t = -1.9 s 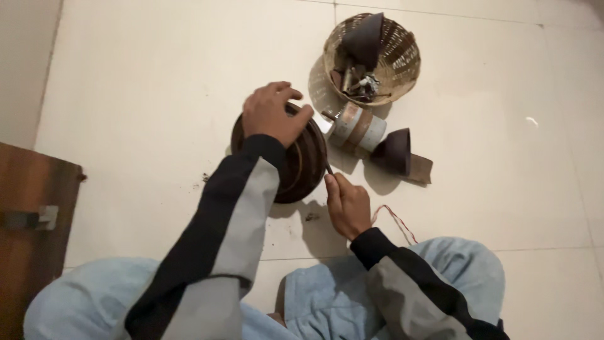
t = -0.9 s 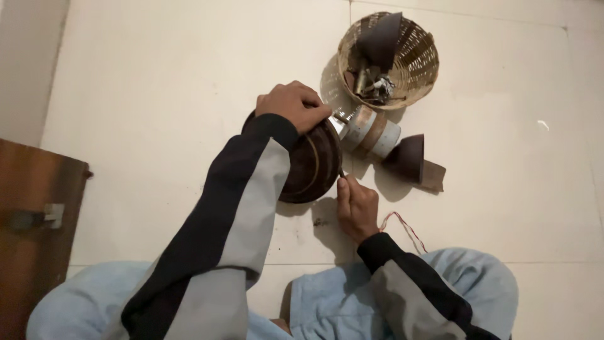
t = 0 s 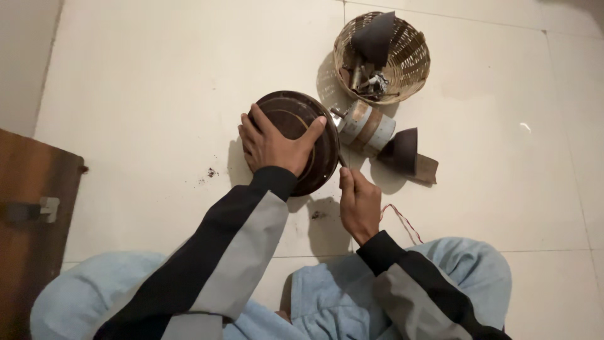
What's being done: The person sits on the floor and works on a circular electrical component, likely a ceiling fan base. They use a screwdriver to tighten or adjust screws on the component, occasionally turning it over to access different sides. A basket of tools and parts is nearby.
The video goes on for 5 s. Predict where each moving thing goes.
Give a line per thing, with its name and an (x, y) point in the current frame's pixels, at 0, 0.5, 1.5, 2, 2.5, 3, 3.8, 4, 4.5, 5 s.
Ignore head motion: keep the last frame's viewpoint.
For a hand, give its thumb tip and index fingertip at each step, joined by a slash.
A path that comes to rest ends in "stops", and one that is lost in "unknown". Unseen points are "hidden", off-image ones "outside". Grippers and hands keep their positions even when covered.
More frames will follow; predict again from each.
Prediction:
round dark brown fan housing: (291, 144) (294, 150) (294, 150) (299, 152) stops
long dark metal tool with loop handle: (343, 166) (350, 172) (344, 177) (352, 172) (362, 167) (353, 179) (349, 181) (350, 177) (357, 179) (352, 181)
left hand: (324, 123)/(251, 105) (328, 138)/(267, 97) (325, 140)/(273, 98) (328, 149)/(276, 100) (329, 151)/(278, 102) (332, 157)/(285, 105) (334, 164)/(289, 104) (343, 162)/(286, 102) (341, 167)/(291, 105) (342, 166)/(293, 105)
right hand: (345, 169)/(343, 184) (356, 180)/(356, 206) (350, 183)/(339, 210) (359, 177)/(353, 203) (372, 166)/(378, 193) (362, 183)/(357, 208) (356, 187)/(347, 211) (356, 182)/(348, 203) (362, 184)/(362, 202) (357, 188)/(351, 205)

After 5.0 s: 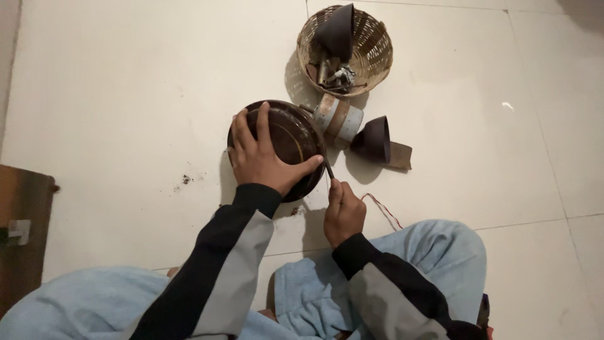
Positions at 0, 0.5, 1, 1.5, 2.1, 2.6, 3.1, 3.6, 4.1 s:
round dark brown fan housing: (277, 151) (273, 147) (278, 152) (280, 153) (281, 149) (287, 141) (291, 135) stops
long dark metal tool with loop handle: (330, 174) (320, 171) (328, 171) (333, 165) (333, 162) (336, 151) (336, 145) (335, 145) (341, 148)
left hand: (317, 160)/(261, 103) (307, 152)/(253, 96) (313, 158)/(257, 102) (320, 152)/(257, 104) (327, 179)/(276, 131) (331, 169)/(285, 125) (330, 165)/(289, 119) stops
right hand: (335, 180)/(332, 197) (326, 175)/(321, 194) (336, 175)/(333, 200) (338, 166)/(341, 188) (341, 162)/(341, 190) (345, 151)/(342, 182) (344, 144)/(338, 172) (342, 145)/(335, 173) (345, 153)/(347, 175)

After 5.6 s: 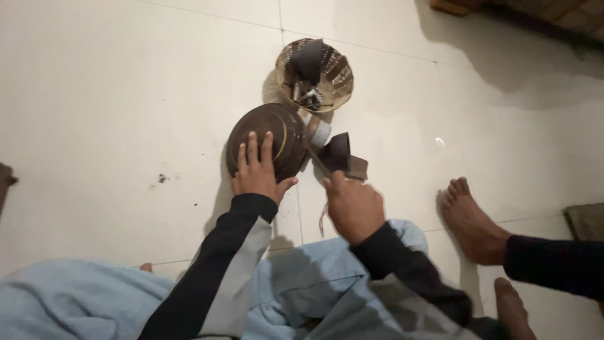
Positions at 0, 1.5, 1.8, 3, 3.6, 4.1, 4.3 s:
long dark metal tool with loop handle: (321, 165) (322, 136) (329, 151) (323, 134) (324, 130) (322, 133) (314, 136)
right hand: (326, 180)/(339, 186) (344, 140)/(357, 142) (340, 156)/(356, 162) (333, 141)/(351, 146) (341, 133)/(350, 138) (331, 143)/(350, 155) (318, 139)/(335, 155)

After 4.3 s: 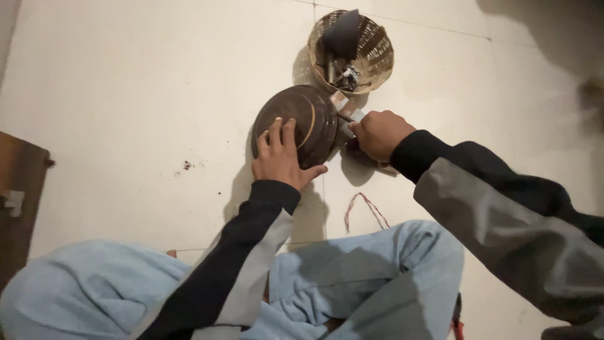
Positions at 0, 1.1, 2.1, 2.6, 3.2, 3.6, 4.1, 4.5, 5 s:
round dark brown fan housing: (294, 130) (294, 135) (290, 134) (289, 140) (286, 144) (286, 144) (283, 149) stops
long dark metal tool with loop handle: (347, 120) (346, 132) (340, 130) (341, 142) (345, 146) (345, 143) (344, 144) (344, 151) (342, 161)
left hand: (324, 170)/(289, 119) (318, 178)/(296, 119) (329, 143)/(325, 101) (321, 166)/(325, 118) (317, 178)/(331, 124) (335, 136)/(334, 126) (334, 140)/(336, 133) (332, 143)/(336, 137) (325, 152)/(333, 129)
right hand: (351, 124)/(369, 141) (349, 138)/(364, 153) (343, 136)/(356, 152) (343, 151)/(356, 167) (347, 158)/(363, 174) (347, 152)/(358, 164) (352, 158)/(353, 160) (351, 167)/(363, 175) (346, 168)/(341, 178)

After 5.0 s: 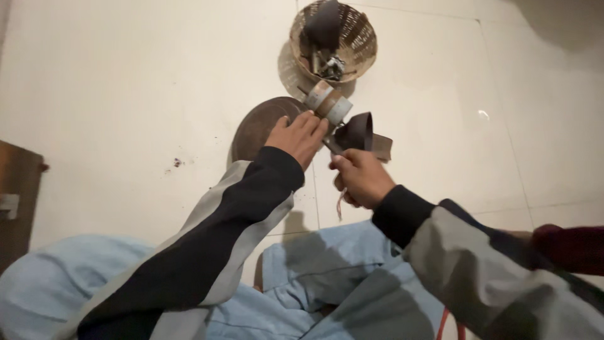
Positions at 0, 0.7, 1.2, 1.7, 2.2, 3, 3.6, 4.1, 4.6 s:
long dark metal tool with loop handle: (332, 150) (319, 155) (320, 156) (327, 138) (322, 153) (324, 136) (329, 141) (323, 142) (317, 139)
left hand: (315, 143)/(322, 119) (299, 171)/(315, 131) (299, 171)/(319, 134) (314, 167)/(316, 122) (307, 170)/(310, 138) (313, 158)/(305, 120) (315, 156)/(305, 122) (310, 156)/(299, 120) (305, 158)/(278, 96)
right hand: (336, 158)/(332, 168) (321, 162)/(315, 173) (323, 159)/(315, 172) (330, 142)/(326, 163) (328, 155)/(325, 173) (325, 142)/(333, 152) (330, 161)/(334, 157) (326, 160)/(328, 153) (323, 159)/(323, 152)

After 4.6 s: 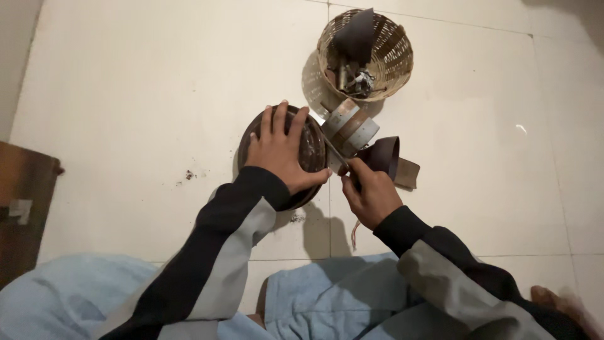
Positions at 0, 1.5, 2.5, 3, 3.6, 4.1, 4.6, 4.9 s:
round dark brown fan housing: (282, 157) (286, 162) (276, 156) (276, 152) (280, 162) (277, 161) (271, 151) (273, 150)
long dark metal tool with loop handle: (340, 158) (344, 165) (328, 167) (341, 169) (337, 168) (339, 165) (343, 167) (336, 175)
left hand: (325, 176)/(303, 109) (343, 189)/(321, 134) (316, 181)/(293, 112) (312, 192)/(308, 121) (330, 194)/(309, 130) (317, 200)/(313, 129) (283, 187)/(319, 147) (290, 187)/(317, 162)
right hand: (345, 179)/(345, 172) (349, 182)/(349, 176) (331, 184)/(330, 177) (343, 188)/(335, 187) (339, 181)/(336, 180) (346, 183)/(340, 186) (346, 177)/(345, 193) (337, 183)/(334, 200)

